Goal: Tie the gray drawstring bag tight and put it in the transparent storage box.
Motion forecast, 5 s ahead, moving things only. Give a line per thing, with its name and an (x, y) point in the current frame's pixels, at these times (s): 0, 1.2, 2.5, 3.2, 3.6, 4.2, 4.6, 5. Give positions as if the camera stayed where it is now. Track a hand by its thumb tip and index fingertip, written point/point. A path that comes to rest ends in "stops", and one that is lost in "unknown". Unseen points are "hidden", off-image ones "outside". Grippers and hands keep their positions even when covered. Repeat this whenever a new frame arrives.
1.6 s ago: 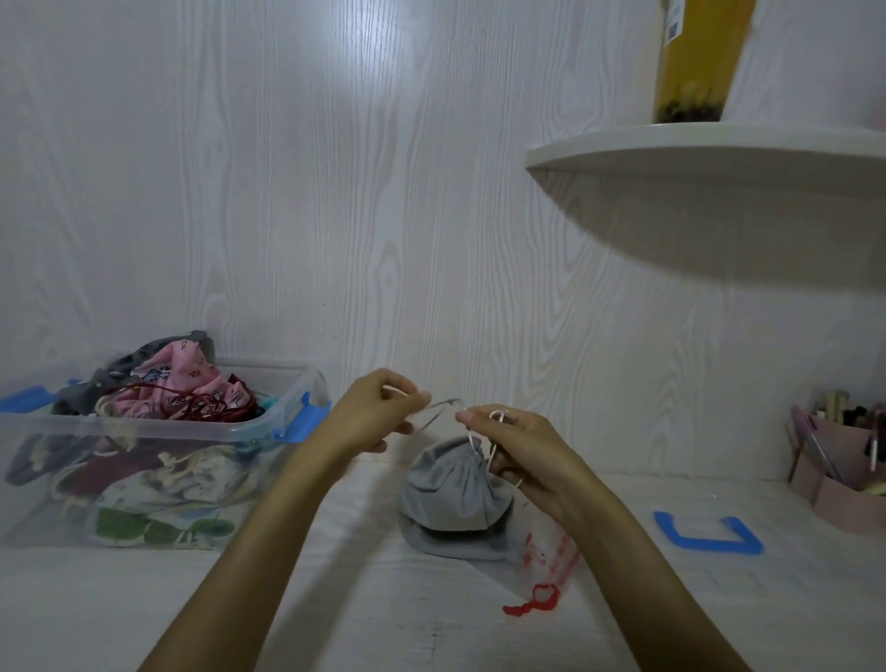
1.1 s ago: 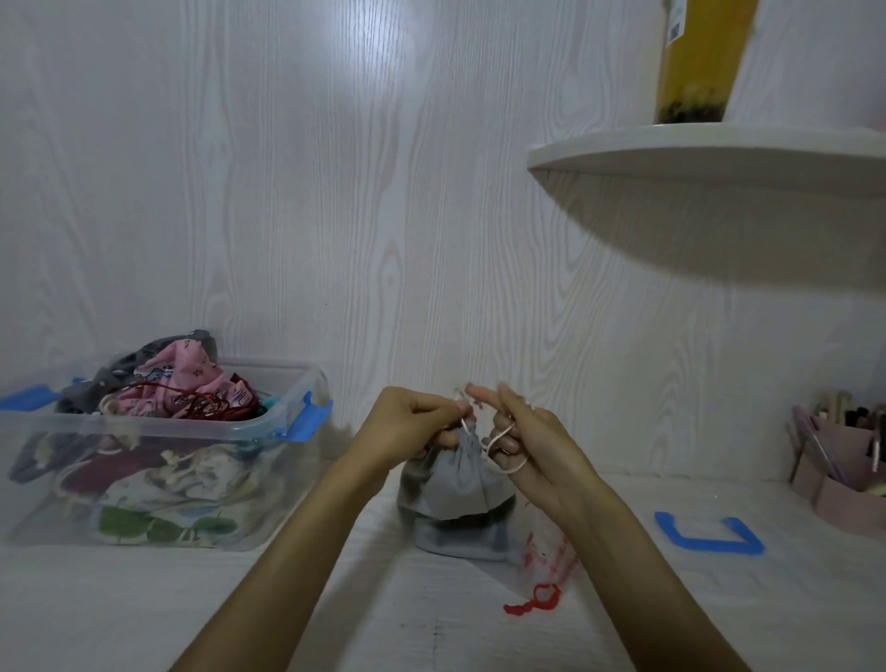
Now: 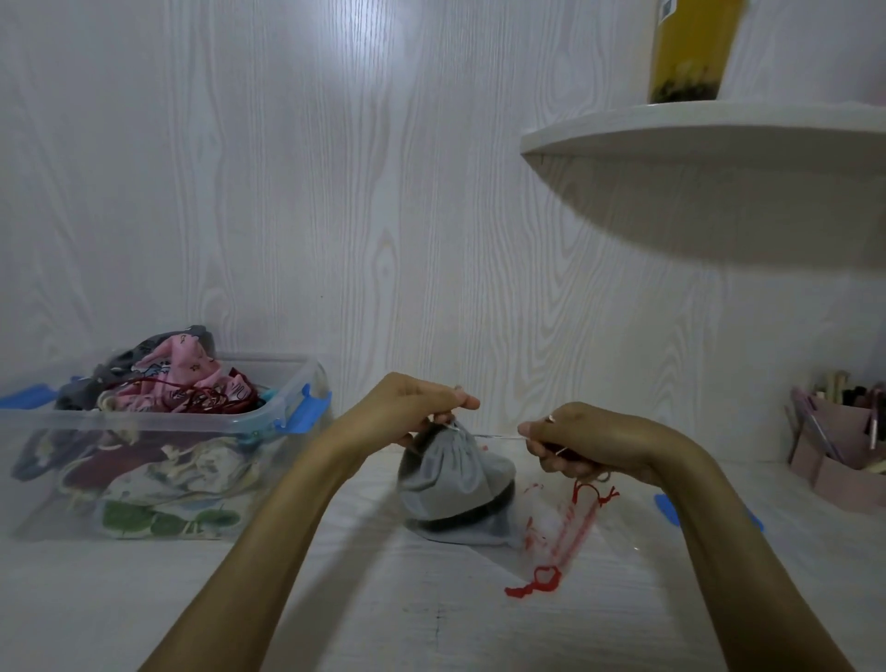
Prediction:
gray drawstring bag: (457, 486) (474, 494) (470, 493) (468, 488) (468, 486) (465, 487) (473, 473) (469, 473)
left hand: (466, 388)/(484, 401) (480, 415)/(495, 432) (476, 433)/(482, 411) (480, 398)/(472, 395) (485, 393)/(465, 394) (471, 410)/(480, 403) (462, 389)/(462, 396) (454, 397)/(453, 404)
right hand: (516, 426)/(543, 457) (511, 405)/(514, 420) (477, 431)/(465, 429) (476, 412)/(470, 420) (480, 409)/(459, 401) (483, 412)/(474, 413) (514, 385)/(512, 394) (488, 379)/(480, 387)

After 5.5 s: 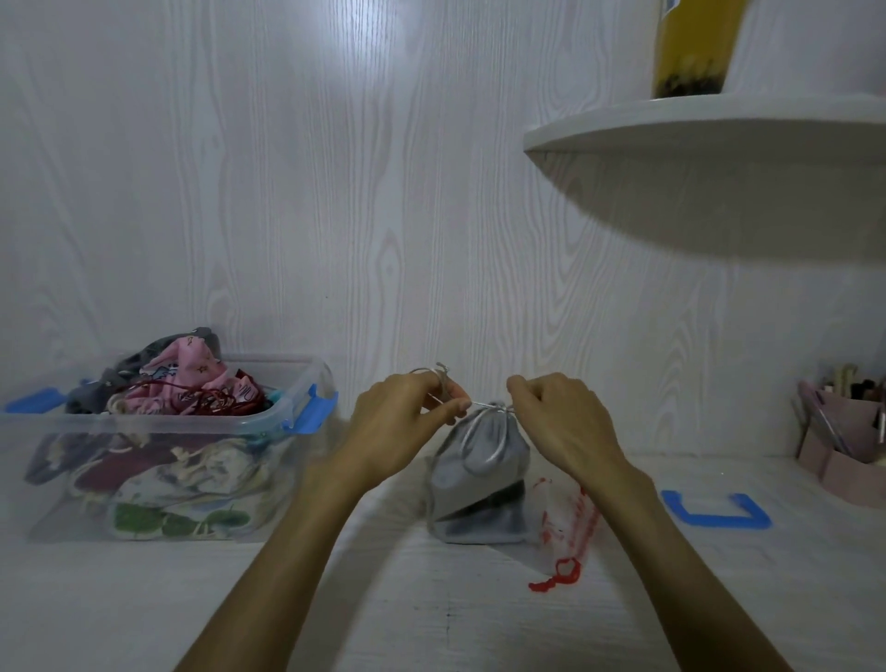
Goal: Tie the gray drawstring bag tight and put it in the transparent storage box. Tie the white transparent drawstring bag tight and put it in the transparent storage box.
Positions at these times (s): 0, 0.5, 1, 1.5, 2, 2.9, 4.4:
gray drawstring bag: (479, 478) (475, 484) (457, 453) (292, 269) (267, 373) (252, 384) (254, 385)
translucent white bag with red drawstring: (562, 522) (562, 522) (562, 522) (562, 522) (562, 522) (562, 522) (454, 514)
left hand: (467, 396)/(467, 404) (421, 400)/(417, 436) (433, 369)/(436, 343) (226, 184)/(215, 145) (225, 410)/(234, 396) (197, 359)/(213, 340) (391, 555)/(381, 552)
right hand: (515, 381)/(535, 419) (496, 419)/(497, 425) (481, 473)/(475, 387) (361, 292)/(357, 301) (308, 363)/(307, 358) (300, 389)/(302, 362) (505, 543)/(517, 566)

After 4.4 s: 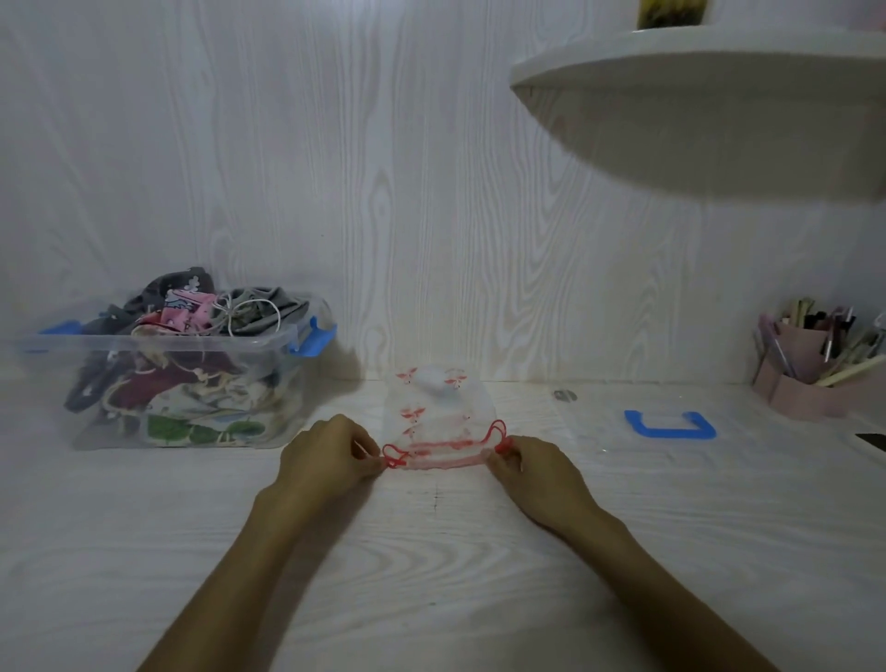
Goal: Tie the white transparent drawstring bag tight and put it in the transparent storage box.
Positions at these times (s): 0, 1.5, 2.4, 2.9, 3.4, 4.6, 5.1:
translucent white bag with red drawstring: (440, 420) (467, 399) (461, 413) (465, 367) (453, 363) (452, 387) (458, 388)
left hand: (388, 457)/(380, 455) (434, 437)/(435, 386) (391, 402)/(403, 429) (381, 323)/(398, 345) (444, 330)/(444, 340) (444, 341)/(449, 350) (451, 375)/(464, 388)
right hand: (484, 445)/(495, 465) (491, 422)/(502, 389) (512, 405)/(536, 444) (504, 351)/(530, 383) (437, 351)/(435, 354) (444, 399)/(450, 407) (471, 393)/(482, 407)

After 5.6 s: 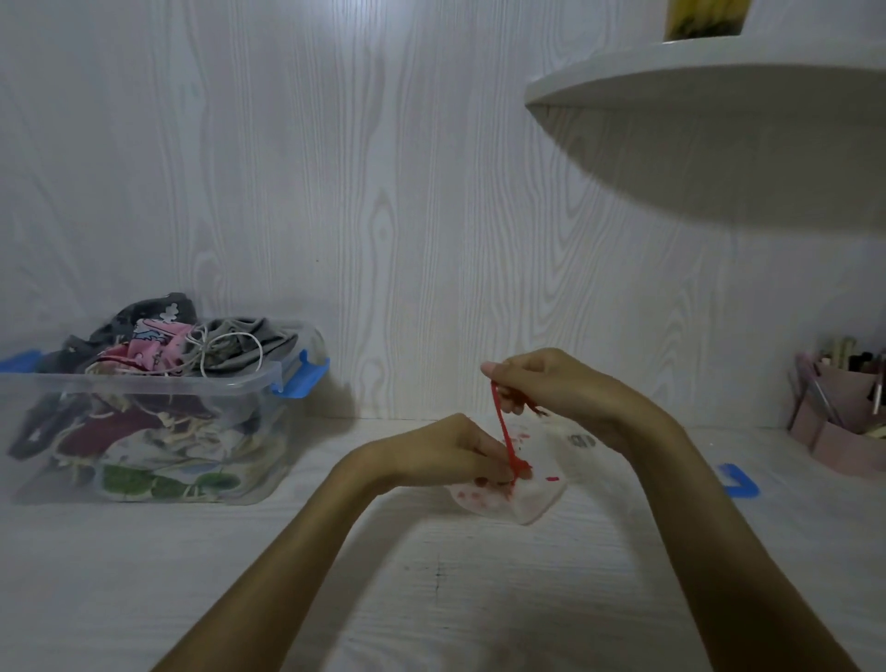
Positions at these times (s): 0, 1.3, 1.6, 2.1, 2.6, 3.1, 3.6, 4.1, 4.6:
translucent white bag with red drawstring: (509, 486) (484, 451) (484, 446) (487, 454) (487, 431) (487, 430) (471, 465) (471, 467) (500, 497)
left hand: (510, 468)/(525, 474) (471, 412)/(482, 399) (456, 397)/(462, 381) (467, 389)/(469, 369) (448, 356)/(466, 365) (452, 350)/(469, 362) (407, 347)/(422, 361) (440, 377)/(462, 394) (502, 429)/(510, 461)
right hand: (480, 363)/(495, 407) (480, 422)/(466, 411) (469, 413)/(466, 410) (461, 403)/(448, 418) (500, 350)/(510, 381) (521, 322)/(516, 351) (467, 385)/(488, 403) (475, 371)/(492, 393) (450, 363)/(434, 363)

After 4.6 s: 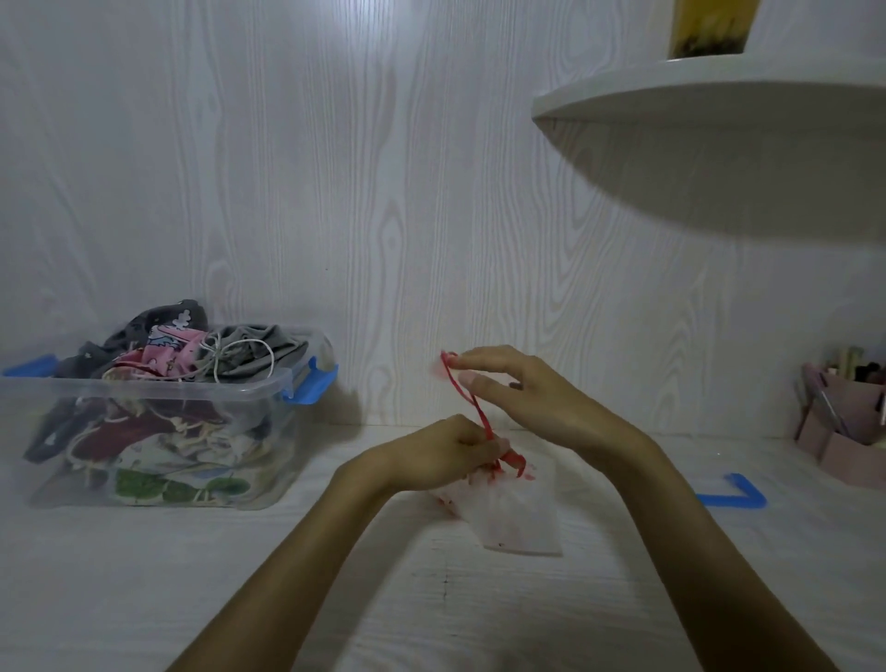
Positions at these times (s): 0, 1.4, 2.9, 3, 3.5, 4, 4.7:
translucent white bag with red drawstring: (508, 503) (498, 461) (502, 471) (502, 470) (497, 464) (487, 486) (484, 483)
left hand: (510, 436)/(517, 468) (482, 427)/(485, 408) (473, 410)/(473, 391) (471, 413)/(470, 395) (434, 413)/(430, 403) (430, 425)/(421, 419) (440, 440)/(425, 431)
right hand: (459, 370)/(443, 370) (509, 389)/(499, 398) (474, 419)/(458, 419) (472, 417)/(457, 420) (504, 432)/(499, 432) (510, 470)/(511, 471) (499, 462)/(494, 461)

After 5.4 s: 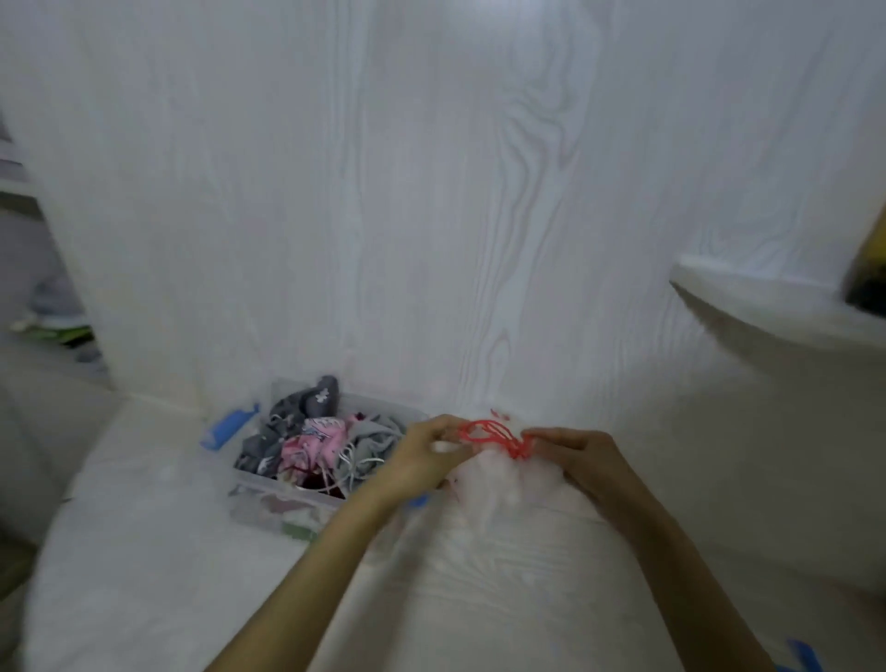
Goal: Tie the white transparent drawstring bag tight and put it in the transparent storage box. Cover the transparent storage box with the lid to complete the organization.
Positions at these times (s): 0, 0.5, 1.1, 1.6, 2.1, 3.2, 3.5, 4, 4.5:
translucent white bag with red drawstring: (501, 475) (317, 420) (298, 433) stops
clear box lid with blue handle: (789, 657) (789, 657) (789, 657) (789, 657) (767, 651) (379, 444) (317, 440) (321, 448) (319, 447)
left hand: (480, 444)/(479, 433) (322, 408)/(326, 391) (300, 433)/(294, 434) (584, 526)/(586, 531) (679, 618)/(637, 591) (282, 398)/(273, 385) (242, 398)/(231, 395) (249, 406)/(213, 410) (243, 406)/(226, 422)
right hand: (529, 446)/(522, 430) (345, 412)/(345, 396) (340, 412)/(336, 411) (699, 607)/(687, 597) (831, 669)/outside (476, 449)/(491, 462) (406, 445)/(405, 471) (391, 451)/(436, 453) (406, 450)/(422, 464)

